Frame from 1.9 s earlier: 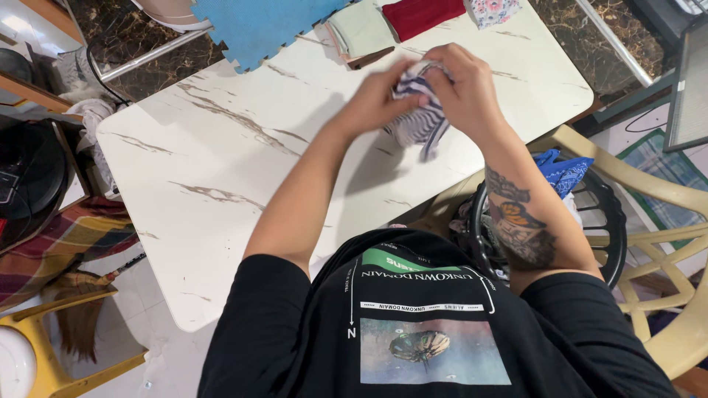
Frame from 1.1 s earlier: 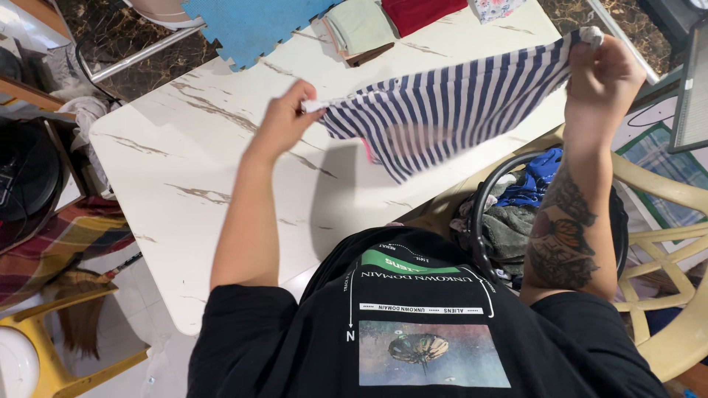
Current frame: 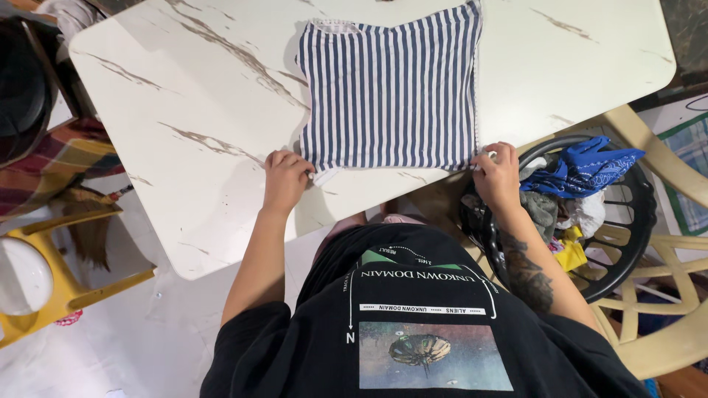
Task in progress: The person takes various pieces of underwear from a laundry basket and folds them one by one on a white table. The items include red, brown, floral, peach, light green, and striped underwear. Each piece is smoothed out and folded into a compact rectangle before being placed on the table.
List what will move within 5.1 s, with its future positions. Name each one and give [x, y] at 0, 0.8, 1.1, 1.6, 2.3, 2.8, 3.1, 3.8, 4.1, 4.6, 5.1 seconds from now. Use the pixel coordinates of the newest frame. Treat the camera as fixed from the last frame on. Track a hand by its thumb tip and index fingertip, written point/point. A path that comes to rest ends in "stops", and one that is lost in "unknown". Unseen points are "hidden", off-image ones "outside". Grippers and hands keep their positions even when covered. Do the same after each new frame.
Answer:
navy and white striped garment: [391, 97] [396, 66] [394, 62] [405, 54] [416, 74] [411, 93] [404, 104] [397, 85] [398, 74] [394, 66] [398, 66]
left hand: [303, 175]/[311, 173] [360, 116]/[349, 92] [328, 79]/[309, 52] [324, 75]/[308, 49] [362, 169]/[358, 139] [326, 167]/[329, 160] [318, 167]/[323, 159] [316, 99]/[309, 96] [324, 110]/[308, 107] [321, 125]/[299, 107] [306, 116]/[293, 96]
right hand: [480, 169]/[475, 161] [437, 97]/[453, 73] [443, 79]/[454, 53] [454, 66]/[474, 41] [423, 142]/[437, 115] [406, 164]/[419, 143] [438, 159]/[431, 146] [471, 104]/[475, 106] [470, 107]/[483, 103] [467, 104]/[474, 104] [476, 104]/[484, 100]

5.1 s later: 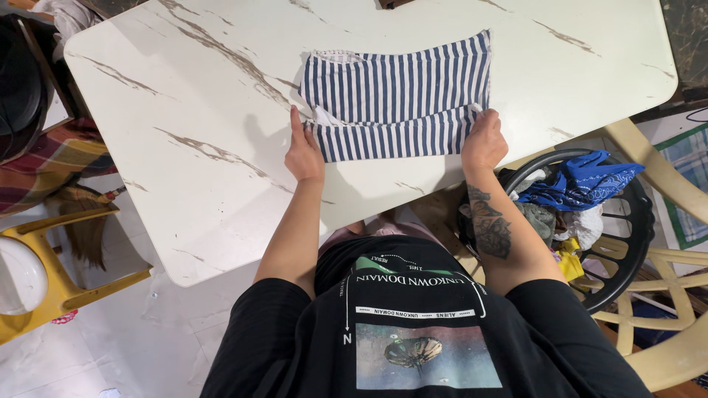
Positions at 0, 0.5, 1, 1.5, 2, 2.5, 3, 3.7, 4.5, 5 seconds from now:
navy and white striped garment: [398, 105] [403, 112] [389, 158] [389, 158] [397, 174] [396, 162] [401, 156] [411, 134] [419, 116] [413, 119]
left hand: [307, 128]/[294, 108] [352, 157]/[324, 129] [316, 122]/[305, 107] [335, 117]/[332, 105] [318, 106]/[312, 83] [312, 148]/[318, 145] [368, 141]/[381, 128] [315, 111]/[308, 110] [313, 112]/[310, 114] [375, 132]/[370, 109]
right hand: [482, 116]/[490, 112] [439, 147]/[463, 116] [503, 104]/[510, 95] [457, 117]/[455, 104] [499, 96]/[494, 76] [494, 147]/[495, 146] [436, 137]/[431, 125] [497, 103]/[505, 106] [512, 92]/[505, 98] [416, 124]/[420, 102]

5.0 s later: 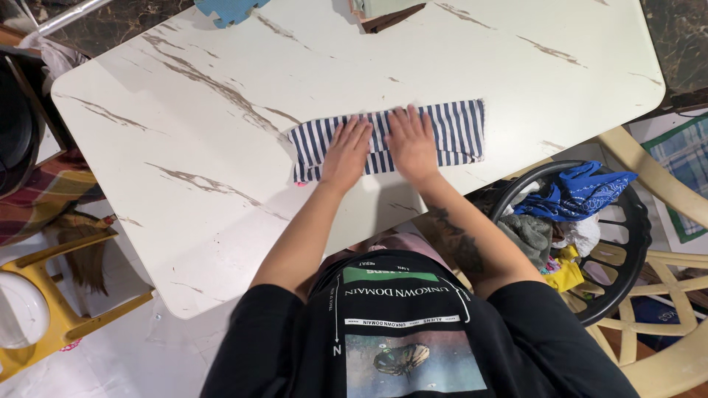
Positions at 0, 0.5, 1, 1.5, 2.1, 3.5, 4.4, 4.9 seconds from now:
navy and white striped garment: [387, 140] [383, 142] [368, 144] [359, 140] [366, 147] [376, 149] [409, 160] [545, 68]
left hand: [362, 142]/[356, 119] [335, 151]/[290, 114] [323, 114]/[345, 123] [339, 122]/[321, 103] [359, 147]/[335, 112] [364, 137]/[347, 113] [382, 140]/[372, 127] [496, 78]/[486, 63]
right hand: [402, 132]/[406, 110] [466, 120]/[482, 117] [373, 132]/[382, 107] [394, 133]/[389, 124] [397, 129]/[410, 99] [397, 140]/[405, 120] [440, 151]/[452, 133] [584, 57]/[607, 33]

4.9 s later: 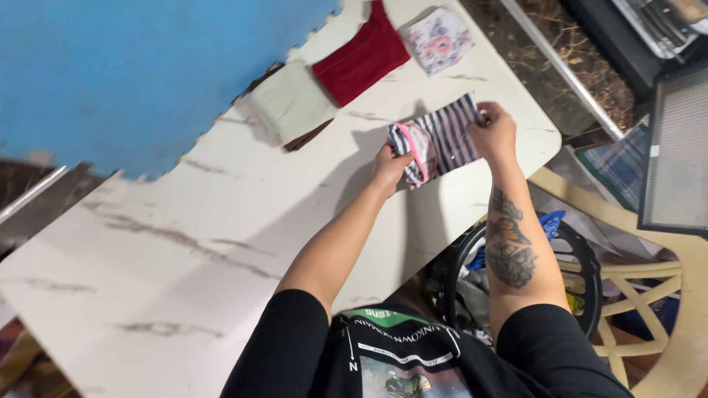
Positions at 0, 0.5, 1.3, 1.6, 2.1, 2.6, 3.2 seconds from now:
navy and white striped garment: [436, 140] [475, 95] [486, 103] stops
yellow garment: [572, 302] [572, 302] [572, 302] [572, 302] [545, 259] [539, 274] [636, 256]
left hand: [414, 151]/[405, 141] [437, 131]/[431, 127] [466, 195]/[469, 176] [491, 222]/[500, 206] [524, 268]/[528, 257] [540, 274]/[545, 255] [618, 284]/[624, 260]
right hand: [470, 125]/[480, 106] [443, 135]/[458, 112] [468, 203]/[468, 185] [492, 231]/[496, 215] [552, 269]/[556, 256] [571, 268]/[579, 266] outside

